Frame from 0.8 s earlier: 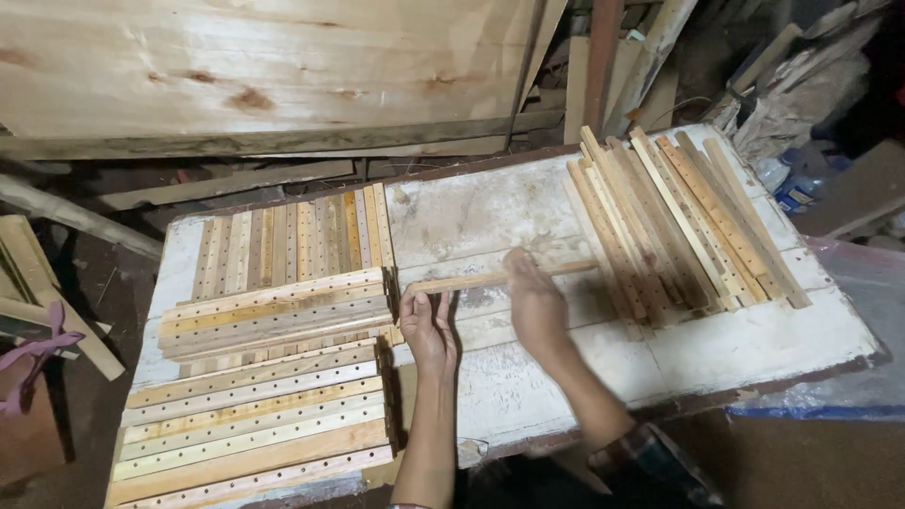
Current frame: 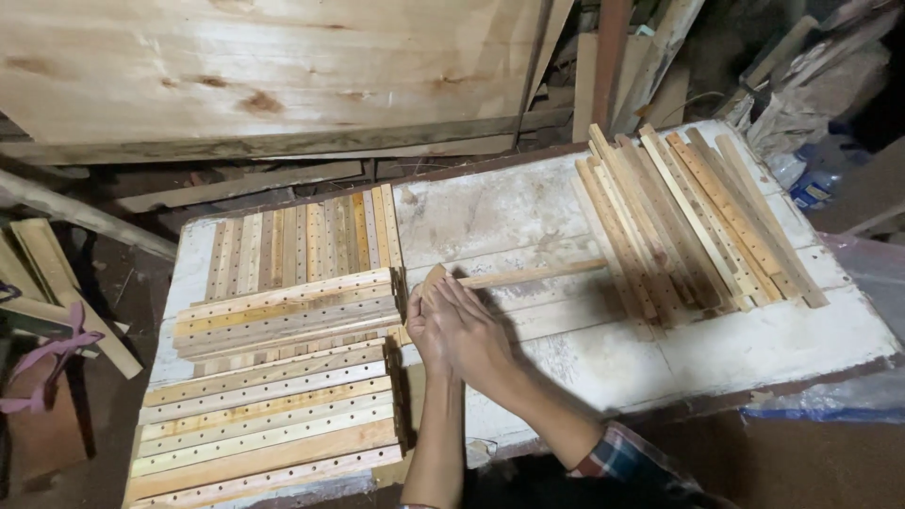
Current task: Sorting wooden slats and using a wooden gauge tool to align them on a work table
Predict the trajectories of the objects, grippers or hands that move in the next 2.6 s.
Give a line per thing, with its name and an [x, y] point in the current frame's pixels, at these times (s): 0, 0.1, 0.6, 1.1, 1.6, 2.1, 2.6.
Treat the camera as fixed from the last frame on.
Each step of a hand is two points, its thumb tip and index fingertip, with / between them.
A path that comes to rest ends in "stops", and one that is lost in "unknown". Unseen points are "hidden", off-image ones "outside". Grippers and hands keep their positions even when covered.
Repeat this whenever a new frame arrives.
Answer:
small tan sanding block: [436, 279] [478, 269] [441, 274] [592, 267] [493, 268] [583, 267] [568, 268]
right hand: [467, 301]/[461, 279] [483, 297]/[476, 277] [453, 307]/[447, 287] [585, 287]/[590, 269] [492, 298]/[487, 274] [571, 283]/[575, 266] [574, 292]/[558, 270]

